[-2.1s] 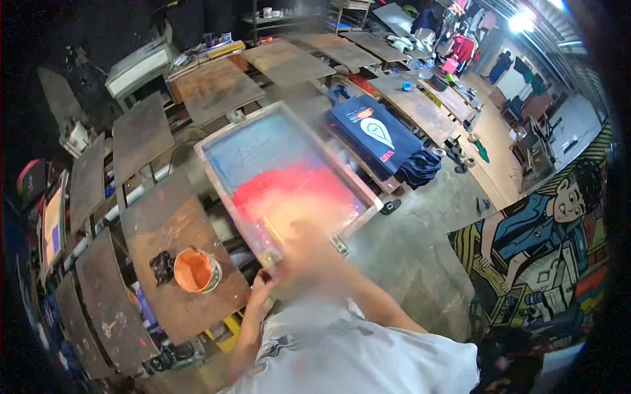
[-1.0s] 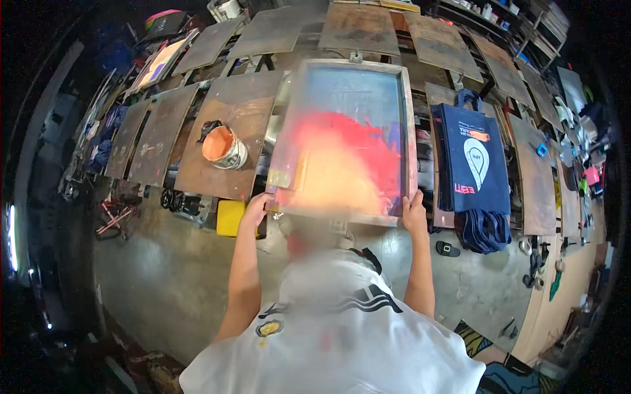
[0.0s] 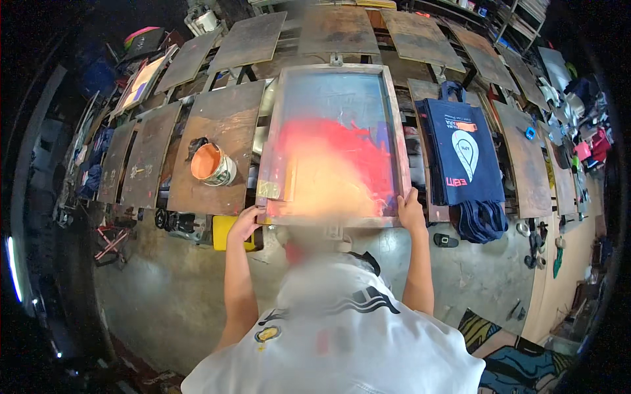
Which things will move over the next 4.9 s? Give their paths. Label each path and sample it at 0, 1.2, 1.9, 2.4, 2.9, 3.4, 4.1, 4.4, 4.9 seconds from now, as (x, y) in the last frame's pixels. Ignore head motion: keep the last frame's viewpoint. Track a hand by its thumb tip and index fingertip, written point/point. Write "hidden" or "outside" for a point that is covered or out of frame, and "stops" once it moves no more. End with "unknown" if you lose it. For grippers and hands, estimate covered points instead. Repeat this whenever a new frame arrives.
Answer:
wooden screen-printing frame with red and orange ink: (333, 143) (333, 143) (334, 141) (335, 142) (335, 141) (336, 142) (334, 144) (337, 140) (309, 124)
left hand: (263, 209)/(268, 206) (262, 210)/(265, 207) (259, 209)/(262, 204) (265, 214)/(267, 209) (259, 208)/(269, 209) (253, 200)/(269, 209) (255, 207)/(264, 211) (257, 204)/(266, 206) (224, 211)/(235, 210)
right hand: (401, 197)/(412, 190) (401, 198)/(412, 192) (405, 196)/(416, 193) (404, 200)/(415, 195) (402, 201)/(416, 192) (400, 201)/(412, 197) (401, 207)/(406, 201) stops

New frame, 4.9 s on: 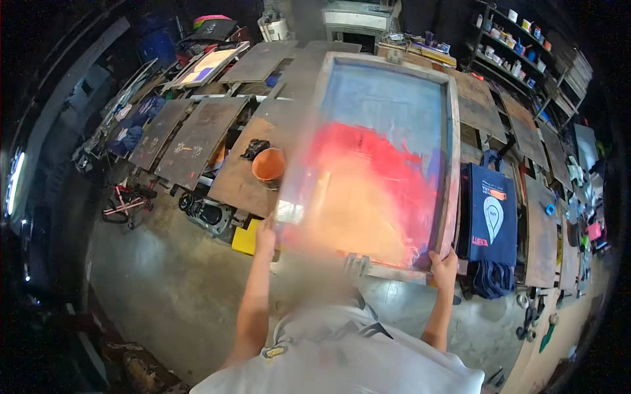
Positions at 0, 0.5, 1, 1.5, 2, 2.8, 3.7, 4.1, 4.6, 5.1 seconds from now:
wooden screen-printing frame with red and orange ink: (373, 160) (262, 180) (182, 223) (137, 229) (120, 218) (146, 152) (181, 138) (177, 139) (174, 139) (170, 141)
left hand: (269, 216)/(278, 218) (183, 272)/(189, 270) (166, 305)/(172, 305) (137, 298)/(142, 297) (116, 281)/(121, 283) (112, 194)/(117, 197) (143, 160)/(148, 164) (137, 157)/(148, 164) (137, 158)/(146, 164) (124, 167)/(133, 170)
right hand: (433, 252)/(437, 246) (326, 279)/(341, 271) (237, 259)/(246, 252) (166, 227)/(172, 221) (139, 224)/(144, 218) (157, 186)/(162, 184) (174, 173)/(182, 176) stops

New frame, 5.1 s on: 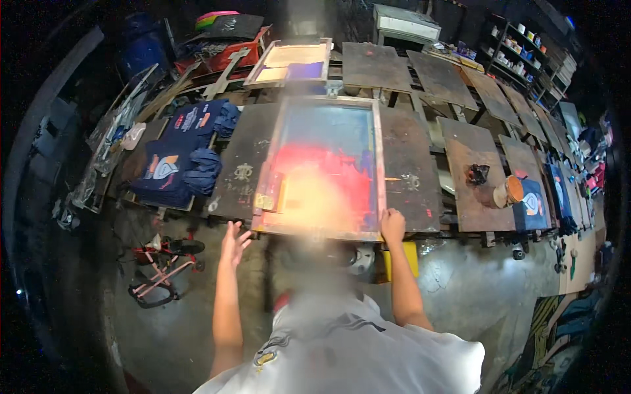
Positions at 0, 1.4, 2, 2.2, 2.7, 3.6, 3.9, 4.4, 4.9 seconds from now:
navy printed tote bag: (531, 204) (531, 204) (531, 204) (531, 204) (531, 204) (535, 205) (544, 202) stops
left hand: (229, 222)/(238, 222) (384, 313)/(387, 311) (490, 294)/(487, 303) (492, 301)/(488, 307) (509, 255)/(509, 258) (507, 226)/(504, 224) (534, 218)/(534, 213) (543, 231)/(544, 226) (548, 230)/(549, 218)
right hand: (383, 210)/(387, 214) (450, 319)/(451, 315) (511, 326)/(509, 325) (507, 322)/(506, 321) (529, 287)/(526, 286) (542, 224)/(541, 223) (543, 218)/(541, 216) (542, 214)/(540, 210) (545, 211)/(543, 210)

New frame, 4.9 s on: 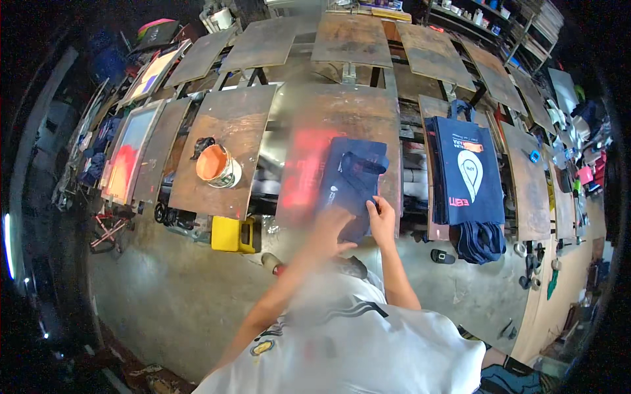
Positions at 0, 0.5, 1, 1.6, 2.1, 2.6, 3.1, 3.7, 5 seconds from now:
navy printed tote bag: (352, 187) (355, 182) (344, 164) (330, 163) (314, 176) (312, 198) (270, 233) (190, 305) (108, 287)
left hand: (352, 240)/(353, 218) (332, 228)/(336, 200) (310, 184)/(316, 179) (286, 176)/(308, 166) (264, 188)/(280, 179) (256, 202)/(268, 192) (213, 223)/(225, 207) (154, 300)/(160, 293) (110, 289)/(106, 276)
right hand: (369, 202)/(371, 199) (377, 185)/(379, 186) (399, 169)/(395, 168) (382, 185)/(382, 186) (380, 197)/(377, 194) (381, 206)/(380, 197) (366, 219)/(365, 210) (208, 271)/(207, 263) (119, 248)/(119, 240)

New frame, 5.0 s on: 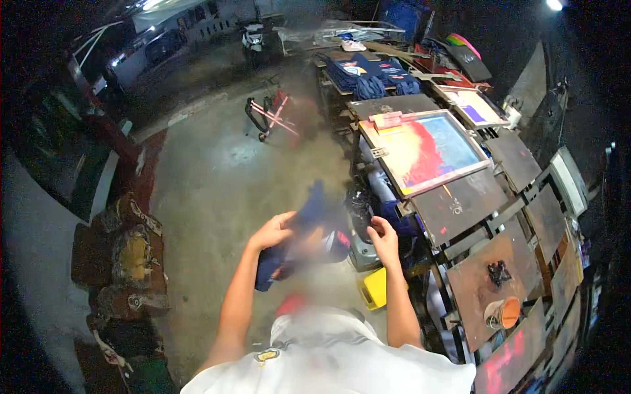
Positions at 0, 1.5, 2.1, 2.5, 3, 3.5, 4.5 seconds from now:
navy printed tote bag: (304, 241) (285, 95) (309, 76) (329, 57) (352, 35) (352, 63) (357, 74)
left hand: (293, 236)/(305, 217) (254, 91)/(256, 91) (285, 69)/(287, 71) (317, 45)/(320, 47) (332, 35)/(335, 35) (330, 61)/(332, 62) (352, 80)/(360, 73)
right hand: (368, 230)/(373, 220) (319, 84)/(322, 83) (344, 71)/(345, 73) (369, 55)/(369, 57) (368, 43)/(369, 45) (350, 77)/(351, 78) (360, 83)/(373, 79)

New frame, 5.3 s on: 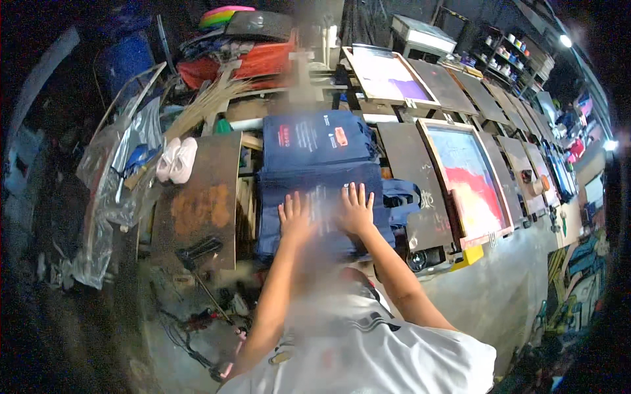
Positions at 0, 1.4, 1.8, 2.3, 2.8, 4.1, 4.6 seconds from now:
navy printed tote bag: (320, 210) (338, 216) (338, 216) (338, 216) hidden hidden hidden
left hand: (321, 221)/(306, 196) (449, 260)/(446, 260) (472, 312)/(472, 308) (504, 292)/(502, 290) (530, 266)/(528, 263) (557, 233)/(556, 234) (557, 223)/(556, 223)
right hand: (335, 215)/(345, 189) (479, 290)/(484, 285) (501, 324)/(505, 321) (524, 302)/(527, 300) (541, 287)/(544, 286) (565, 240)/(566, 238) (562, 229)/(563, 227)

